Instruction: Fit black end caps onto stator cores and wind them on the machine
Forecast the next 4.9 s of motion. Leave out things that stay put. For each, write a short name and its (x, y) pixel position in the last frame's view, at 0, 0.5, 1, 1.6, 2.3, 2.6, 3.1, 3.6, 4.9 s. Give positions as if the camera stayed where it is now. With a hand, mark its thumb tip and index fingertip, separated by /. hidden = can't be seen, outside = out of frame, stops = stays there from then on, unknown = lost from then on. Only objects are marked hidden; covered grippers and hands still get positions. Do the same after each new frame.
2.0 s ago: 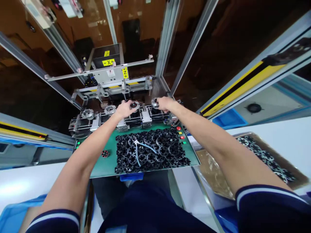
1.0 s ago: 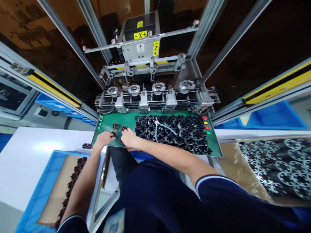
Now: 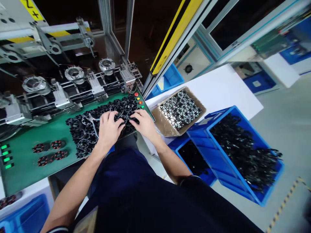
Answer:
stator core with black end caps: (119, 119) (14, 129) (11, 114) outside outside outside (3, 107) (6, 114) outside
stator core with black end caps: (135, 120) (88, 112) (60, 98) outside (21, 164) (34, 140) (50, 91) (52, 96) (41, 88)
left hand: (123, 124)/(123, 124) (21, 131)/(5, 122) (22, 116)/(8, 110) outside outside outside/(4, 149) (13, 107)/(5, 103) (2, 112)/outside outside/(18, 186)
right hand: (131, 120)/(130, 119) (87, 120)/(87, 105) (55, 106)/(58, 96) outside/(44, 124) (17, 174)/(36, 137) (34, 147)/(45, 123) (45, 102)/(53, 86) (50, 107)/(54, 91) (46, 102)/(40, 84)

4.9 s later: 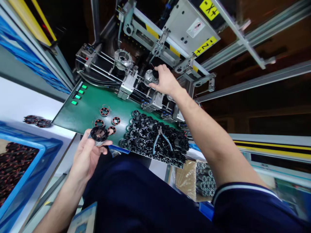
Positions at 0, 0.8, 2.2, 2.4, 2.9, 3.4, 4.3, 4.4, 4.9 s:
stator core with black end caps: (100, 135) (106, 142) (120, 59) (125, 51) stops
stator core with black end caps: hidden hidden hidden hidden hidden (182, 139) (165, 94) (174, 99) (206, 134)
stator core with black end caps: hidden hidden hidden hidden (191, 147) (192, 145) (191, 110) (198, 116) (230, 156)
left hand: (95, 135)/(98, 133) (108, 147)/(106, 139) (84, 117)/(83, 118) (85, 116)/(83, 117) (174, 143)/(172, 136) (184, 146)/(181, 144) (170, 104)/(164, 91) (183, 105)/(170, 92) (225, 136)/(194, 125)
right hand: (145, 84)/(153, 69) (107, 155)/(97, 138) (112, 72)/(121, 52) (127, 75)/(130, 53) (187, 150)/(190, 139) (187, 146)/(188, 139) (184, 113)/(190, 108) (198, 117)/(197, 110) (245, 169)/(224, 148)

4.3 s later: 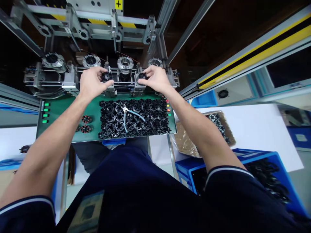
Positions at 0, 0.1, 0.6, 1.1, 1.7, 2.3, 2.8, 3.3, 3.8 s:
stator core with black end caps: (106, 77) (111, 77) (119, 94) (122, 102) (110, 75) (106, 77) (94, 126) (66, 131) (68, 125)
stator core with black end caps: (142, 78) (145, 79) (153, 104) (150, 104) (149, 72) (145, 70) (158, 58) stops
left hand: (116, 83)/(106, 74) (116, 78)/(106, 73) (119, 90)/(114, 93) (124, 101)/(126, 95) (116, 83)/(111, 71) (116, 82)/(107, 71) (92, 120)/(92, 120) (53, 130)/(65, 125) (55, 131)/(72, 121)
right hand: (135, 84)/(143, 75) (140, 81)/(145, 74) (157, 110)/(155, 99) (154, 107)/(143, 92) (142, 79)/(146, 68) (142, 72)/(147, 69) (152, 61)/(158, 54) (154, 67)/(154, 58) (153, 69)/(153, 59)

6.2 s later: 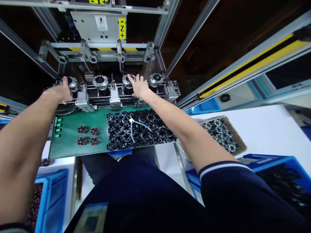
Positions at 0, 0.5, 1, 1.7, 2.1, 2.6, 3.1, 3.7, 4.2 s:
copper-wound stator: (83, 141) (83, 141) (83, 141) (83, 142) (74, 148) (96, 169) (99, 180) (102, 184) (98, 182)
blue-handled cutting pliers: (133, 123) (133, 123) (133, 123) (133, 123) (133, 123) (135, 124) (144, 147) (109, 179) (105, 171)
left hand: (82, 96)/(66, 83) (109, 98)/(98, 79) (83, 110)/(76, 105) (87, 145)/(80, 142) (87, 145)/(74, 149) (103, 170)/(99, 170) (108, 181)/(100, 184) (112, 182)/(106, 182) (108, 181)/(101, 179)
right hand: (126, 95)/(129, 76) (156, 92)/(156, 75) (180, 103)/(174, 94) (171, 125)/(174, 121) (173, 123)/(175, 121) (139, 123)/(138, 123) (151, 146)/(151, 139) (102, 188)/(106, 183) (99, 188)/(108, 178)

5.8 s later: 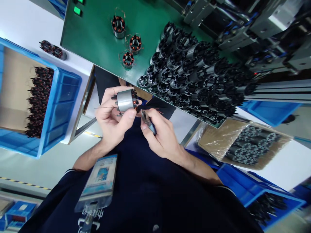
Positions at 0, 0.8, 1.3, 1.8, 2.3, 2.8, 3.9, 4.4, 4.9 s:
copper-wound stator: (126, 102) (114, 105) outside (27, 67) hidden hidden hidden hidden hidden
copper-wound stator: (128, 60) (128, 60) (128, 60) (128, 60) (128, 60) (125, 62) (136, 99) (129, 94) (127, 94)
blue-handled cutting pliers: (147, 120) (142, 111) (137, 112) (139, 116) (129, 116) (143, 108) (204, 93) (203, 94) (143, 116)
left hand: (130, 114)/(138, 103) (114, 103)/(117, 109) (4, 69)/(8, 79) (15, 56)/(30, 68) (127, 71)/(125, 61) (135, 70)/(125, 70) (131, 116)/(137, 111) (127, 99)/(133, 99) (132, 106)/(134, 102)
right hand: (142, 124)/(138, 124) (139, 118)/(133, 115) (134, 118)/(132, 118) (133, 121)/(130, 120) (129, 123)/(122, 118) (138, 112)/(131, 110) (174, 125)/(172, 126) (171, 107)/(162, 106) (139, 120)/(131, 116)

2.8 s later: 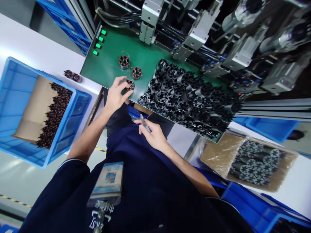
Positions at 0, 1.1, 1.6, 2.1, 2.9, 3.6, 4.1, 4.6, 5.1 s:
copper-wound stator: (129, 85) (135, 116) (131, 112) (130, 112) (126, 112) (48, 98) hidden hidden hidden
copper-wound stator: (124, 61) (124, 61) (124, 61) (124, 61) (124, 61) (124, 61) (124, 61) (119, 61) (134, 112)
blue-handled cutting pliers: (144, 122) (187, 113) (183, 112) (143, 128) (139, 118) (137, 125) (135, 123) (140, 126) (179, 114)
left hand: (136, 92)/(129, 90) (132, 129)/(137, 125) (129, 116)/(134, 115) (133, 121)/(135, 117) (129, 109)/(127, 114) (51, 94)/(53, 98) (77, 76)/(73, 68) (130, 68)/(120, 69) (151, 123)/(136, 115)
right hand: (139, 125)/(133, 123) (162, 135)/(163, 137) (161, 122)/(156, 122) (139, 132)/(133, 128) (139, 124)/(135, 124) (135, 130)/(133, 130) (136, 129)/(129, 126) (138, 130)/(131, 125) (144, 119)/(144, 110)

